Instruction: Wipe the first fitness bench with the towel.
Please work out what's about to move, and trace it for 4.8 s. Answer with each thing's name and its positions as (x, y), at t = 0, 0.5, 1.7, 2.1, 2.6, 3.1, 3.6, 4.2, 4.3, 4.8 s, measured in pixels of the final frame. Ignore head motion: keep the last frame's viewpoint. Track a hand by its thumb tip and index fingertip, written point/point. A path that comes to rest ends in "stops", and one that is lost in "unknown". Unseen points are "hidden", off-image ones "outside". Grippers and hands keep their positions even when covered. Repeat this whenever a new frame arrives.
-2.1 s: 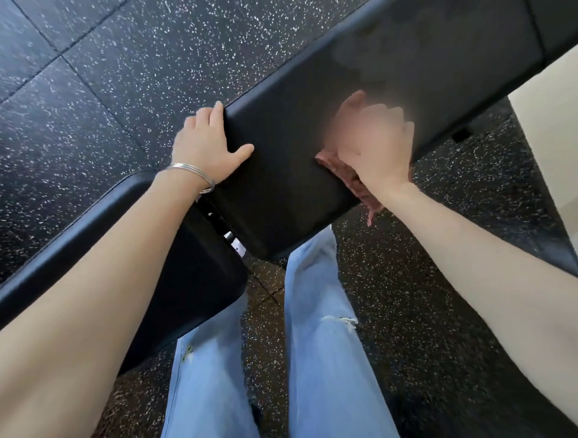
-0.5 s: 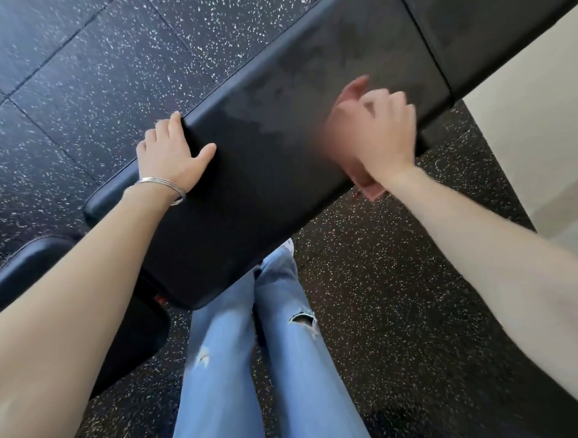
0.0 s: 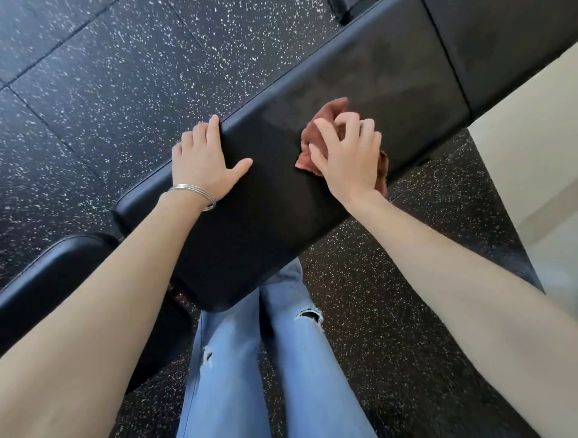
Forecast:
reddish-brown towel: (336, 146) (345, 104) (358, 61) (412, 98) (403, 47) (452, 124) (428, 21) (426, 47) (411, 17) outside
left hand: (248, 157)/(211, 114) (247, 166)/(214, 112) (281, 133)/(239, 90) (320, 107)/(282, 59) (343, 91)/(306, 41) (370, 65)/(334, 21) (378, 62)/(343, 15) (380, 57)/(348, 9) (379, 57)/(348, 8) (386, 49)/(352, 5)
right hand: (319, 142)/(327, 129) (336, 79)/(352, 66) (343, 38)/(351, 27) (408, 77)/(413, 67) (397, 14)/(404, 4) (447, 111)/(449, 100) outside (418, 19)/(423, 9) outside outside

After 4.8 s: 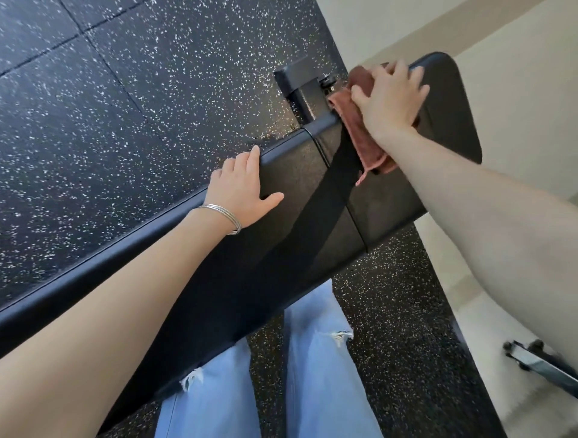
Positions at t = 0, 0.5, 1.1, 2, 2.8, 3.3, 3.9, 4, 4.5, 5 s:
reddish-brown towel: (368, 117) (382, 115) (411, 184) (389, 194) (372, 234) (407, 219) (463, 160) (461, 149) (437, 96) (461, 165)
left hand: (281, 190)/(253, 141) (328, 162)/(294, 119) (338, 149)/(307, 109) (324, 154)/(302, 117) (325, 165)/(307, 121) (342, 151)/(319, 110) (363, 122)/(332, 94) stops
right hand: (358, 83)/(374, 75) (373, 86)/(382, 74) (397, 174)/(402, 165) (373, 187)/(375, 178) (370, 218)/(379, 214) (421, 204)/(433, 202) (469, 135)/(477, 126) (458, 123)/(465, 114) (432, 70)/(437, 58) (456, 147)/(461, 141)

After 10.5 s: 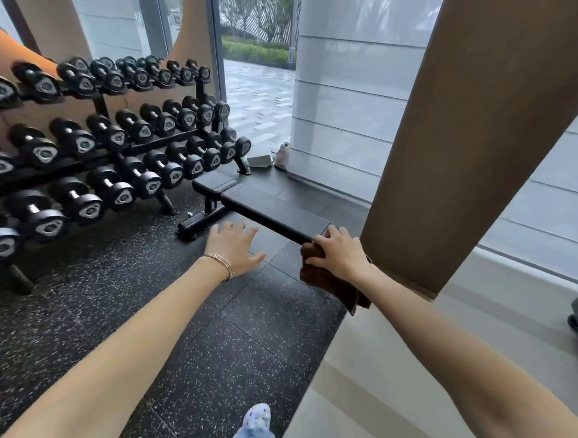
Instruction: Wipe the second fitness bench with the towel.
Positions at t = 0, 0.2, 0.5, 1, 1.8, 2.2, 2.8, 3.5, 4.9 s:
reddish-brown towel: (332, 275) (333, 236) (337, 200) (338, 177) (322, 192) (316, 215) (318, 231) (321, 236) (314, 221)
left hand: (265, 249)/(256, 222) (279, 212)/(273, 190) (288, 183)/(285, 168) (300, 171)/(297, 160) (302, 188)/(304, 182) (298, 212)/(301, 208) (312, 220)/(314, 213) (312, 222)/(314, 214) (291, 214)/(296, 207)
right hand: (305, 259)/(314, 244) (311, 221)/(320, 212) (319, 189)/(328, 184) (325, 169)/(331, 167) (315, 186)/(321, 187) (312, 210)/(317, 211) (316, 230)/(320, 230) (321, 234)/(325, 234) (314, 216)/(318, 217)

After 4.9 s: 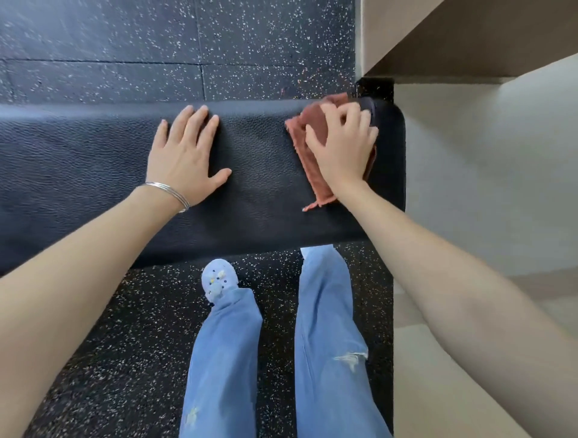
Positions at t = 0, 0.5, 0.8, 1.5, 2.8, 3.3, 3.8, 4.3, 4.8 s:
reddish-brown towel: (327, 149) (310, 174) (311, 123) (255, 127) (265, 224) (371, 216) (311, 168) (253, 126) (248, 196)
left hand: (226, 168)/(211, 113) (225, 173)/(210, 117) (222, 174)/(207, 116) (172, 189)/(151, 141) (199, 215)/(180, 167) (200, 215)/(182, 166) (200, 219)/(183, 170) (189, 213)/(181, 168) (158, 218)/(148, 174)
right hand: (313, 126)/(326, 116) (295, 147)/(307, 135) (293, 88)/(312, 80) (229, 95)/(247, 87) (252, 227)/(257, 217) (372, 190)/(388, 184) (294, 154)/(303, 146) (223, 106)/(231, 86) (226, 209)/(226, 191)

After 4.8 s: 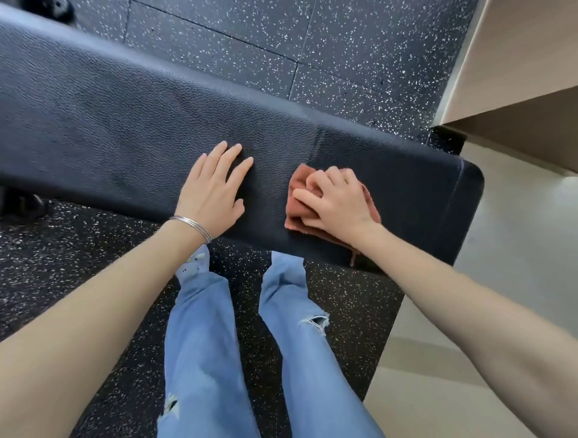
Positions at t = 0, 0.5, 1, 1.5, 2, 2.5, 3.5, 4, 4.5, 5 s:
reddish-brown towel: (325, 208) (283, 224) (287, 149) (235, 213) (220, 214) (291, 144) (270, 134) (134, 81) (193, 148) (162, 158)
left hand: (239, 199)/(245, 156) (207, 200)/(214, 160) (170, 208)/(180, 172) (139, 205)/(155, 169) (128, 195)/(135, 158) (156, 177)/(151, 134) (109, 125)/(89, 80) (91, 155)/(70, 111) (83, 161)/(64, 121) (49, 173)/(31, 136)
right hand: (301, 212)/(305, 196) (262, 230)/(270, 216) (269, 116)/(288, 104) (221, 206)/(227, 194) (205, 222)/(206, 201) (285, 118)/(290, 99) (244, 140)/(254, 122) (112, 91)/(108, 66) (171, 158)/(171, 144) (148, 172)/(143, 158)

